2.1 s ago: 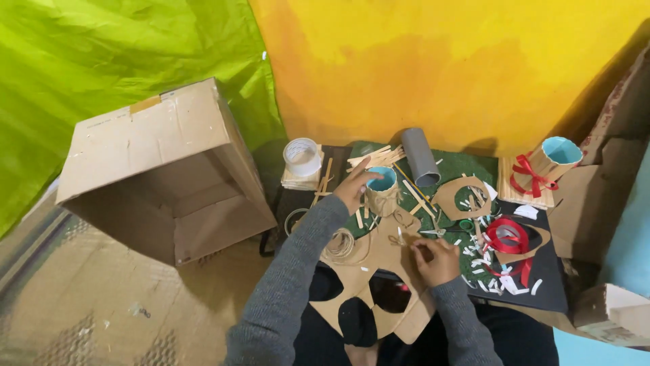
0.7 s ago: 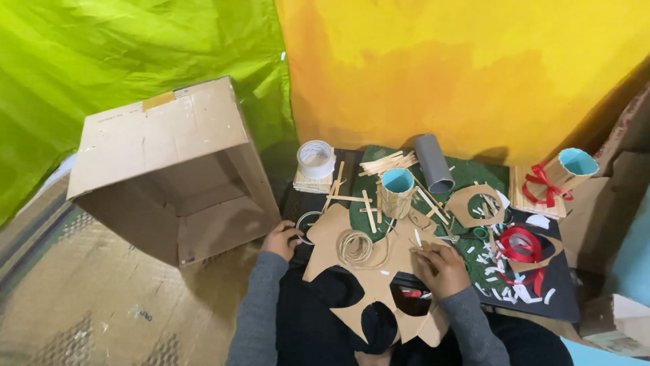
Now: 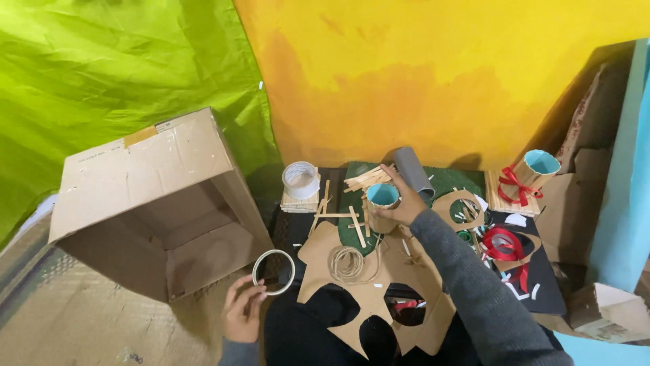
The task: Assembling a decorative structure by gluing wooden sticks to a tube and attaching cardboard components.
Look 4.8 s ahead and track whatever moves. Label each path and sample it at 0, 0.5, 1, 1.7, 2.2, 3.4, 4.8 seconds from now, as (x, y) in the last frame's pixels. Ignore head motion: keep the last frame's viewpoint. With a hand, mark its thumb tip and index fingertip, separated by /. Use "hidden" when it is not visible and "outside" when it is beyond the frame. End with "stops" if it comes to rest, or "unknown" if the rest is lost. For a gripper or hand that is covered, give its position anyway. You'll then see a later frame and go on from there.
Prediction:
stick-covered tube with twine bow: (383, 208) (385, 256) (393, 243) stops
thin white tape roll: (273, 271) (305, 288) (360, 289) (378, 301) (370, 310) (380, 289) (342, 279)
left hand: (263, 297)/(263, 290) (300, 315)/(300, 313) (352, 313)/(349, 311) (377, 333)/(386, 326) (377, 348)/(384, 330) (395, 312)/(397, 311) (340, 293)/(346, 292)
right hand: (379, 215)/(383, 167) (365, 228)/(388, 208) (383, 299)/(381, 276) (394, 326)/(395, 311) (386, 334)/(385, 324) (398, 316)/(402, 300) (420, 310)/(438, 313)

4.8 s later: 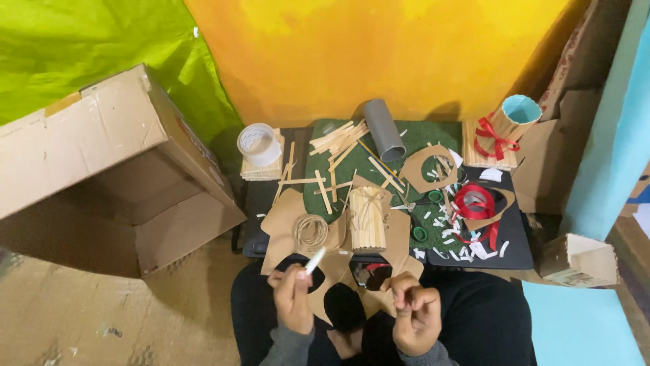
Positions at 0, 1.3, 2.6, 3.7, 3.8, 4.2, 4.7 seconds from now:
thin white tape roll: (313, 263) (268, 227) stops
green-handled scissors: (419, 211) (419, 211) (419, 211) (419, 211) (413, 217) (419, 214) (362, 234)
small white tape piece: hidden (379, 231) (388, 229) (359, 213) (358, 213) (357, 213) (343, 216)
left hand: (309, 281)/(316, 279) (378, 249)/(362, 207) (383, 251)/(368, 220) (357, 219)/(356, 219) (356, 219)/(355, 219) (355, 219)/(354, 219) (340, 220)/(345, 221)
right hand: (394, 295)/(413, 298) (385, 236)/(401, 221) (397, 235)/(406, 217) (422, 228)/(427, 202) (421, 231)/(425, 203) (433, 236)/(431, 218) (364, 277)/(366, 232)

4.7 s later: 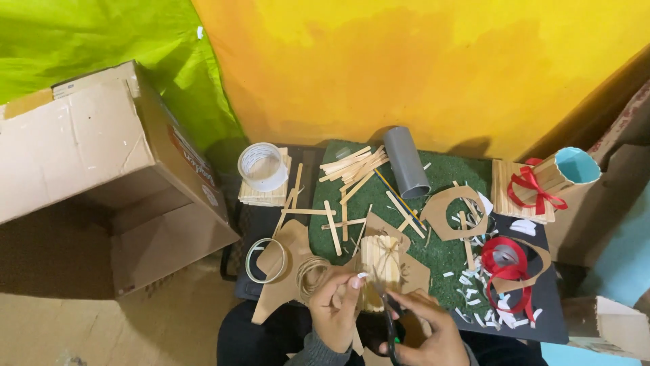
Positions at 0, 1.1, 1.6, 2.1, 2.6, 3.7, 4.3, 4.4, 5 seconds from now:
green-handled scissors: (388, 310) (379, 313) (414, 282) (410, 283) (414, 290) (406, 294) (417, 309) (418, 311) (410, 309)
small white tape piece: (362, 276) (360, 293) hidden hidden hidden hidden hidden hidden hidden
left hand: (358, 282)/(363, 281) (362, 293)/(360, 292) (311, 277)/(316, 273) (266, 272)/(272, 268) (277, 267)/(275, 270) (268, 268)/(273, 264) (272, 267)/(266, 271) (269, 267)/(266, 272) (267, 272)/(272, 269)
right hand: (382, 353)/(385, 293) (379, 349)/(376, 307) (410, 311)/(422, 274) (409, 306)/(420, 270) (411, 310)/(421, 271) (396, 317)/(402, 277) (396, 320)/(402, 280) (395, 321)/(401, 281) (392, 324)/(397, 284)

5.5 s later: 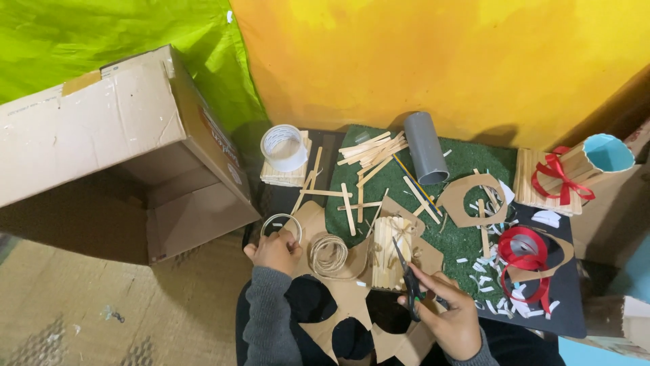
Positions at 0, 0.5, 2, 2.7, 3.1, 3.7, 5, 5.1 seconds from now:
green-handled scissors: (409, 279) (413, 279) (419, 284) (416, 292) (399, 296) (393, 304) (444, 262) (459, 270)
small white tape piece: hidden hidden hidden hidden hidden (364, 278) (385, 274) (386, 275)
left hand: (295, 248)/(292, 251) (289, 247)/(286, 249) (290, 249)/(291, 248) (281, 247)/(281, 246) (341, 265)/(343, 251) (358, 277)/(360, 279) (387, 280)/(387, 277) (388, 279)/(388, 276)
right hand: (401, 306)/(408, 268) (402, 307)/(410, 268) (404, 310)/(412, 270) (402, 316)/(408, 274) (407, 316)/(401, 282) (401, 322)/(394, 288) (453, 273)/(455, 261) (448, 267)/(454, 251)

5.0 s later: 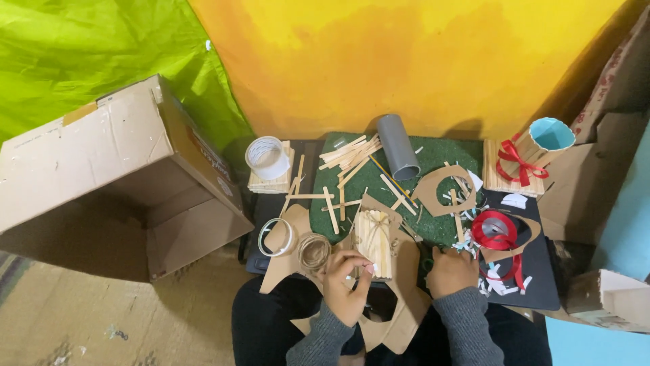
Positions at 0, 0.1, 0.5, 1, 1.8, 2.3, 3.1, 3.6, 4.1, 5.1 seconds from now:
stick-covered tube with twine bow: (373, 244) (373, 244) (373, 244) (372, 247) (361, 261) (352, 291) (350, 305) (352, 306) (354, 313) (353, 311)
small white tape piece: (369, 267) (370, 268) (382, 267) (388, 263) (379, 281) hidden hidden hidden hidden hidden
left hand: (371, 273)/(371, 269) (372, 271)/(372, 269) (380, 271)/(379, 268) (398, 288)/(355, 241) (381, 300)/(338, 262) (378, 330)/(327, 293) (383, 338)/(329, 313) (380, 336)/(333, 314) (379, 362)/(309, 317) (365, 347)/(373, 295)
right hand: (438, 265)/(439, 253) (430, 257)/(435, 243) (389, 272)/(383, 270) (395, 265)/(392, 262) (381, 287)/(382, 282) (378, 324)/(371, 320) (371, 343)/(378, 339) (374, 337)/(388, 333) (379, 338)/(414, 316) outside/(380, 352)

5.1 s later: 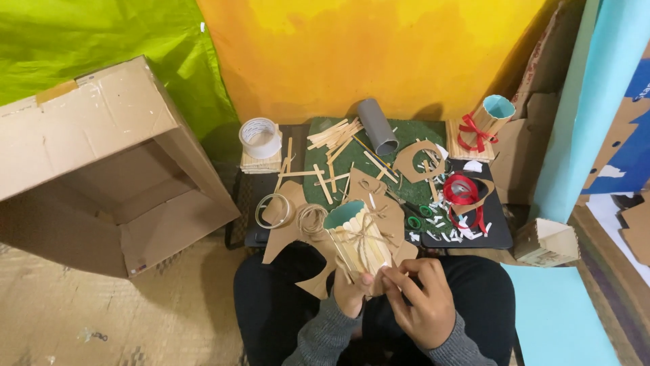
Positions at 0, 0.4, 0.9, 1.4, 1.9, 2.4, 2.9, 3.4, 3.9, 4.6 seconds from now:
stick-covered tube with twine bow: (360, 244) (371, 244) (360, 278) (358, 292) (360, 297) (364, 307) (363, 299) (364, 296) (360, 293) (356, 284)
left hand: (369, 276)/(365, 244) (360, 291)/(354, 235) (326, 313)/(342, 289) (345, 304)/(358, 287) (353, 312)/(364, 292) (357, 323)/(372, 296) (357, 308)/(371, 287) (356, 308)/(370, 284) (355, 305)/(368, 283) (347, 302)/(361, 275)
right hand: (388, 284)/(387, 268) (386, 291)/(405, 252) (382, 316)/(387, 291) (391, 301)/(384, 291) (387, 296)/(386, 289) (389, 299)/(391, 294) (385, 293)/(393, 292) (391, 290)/(394, 286) (385, 288)/(394, 287) (385, 284)/(381, 274)

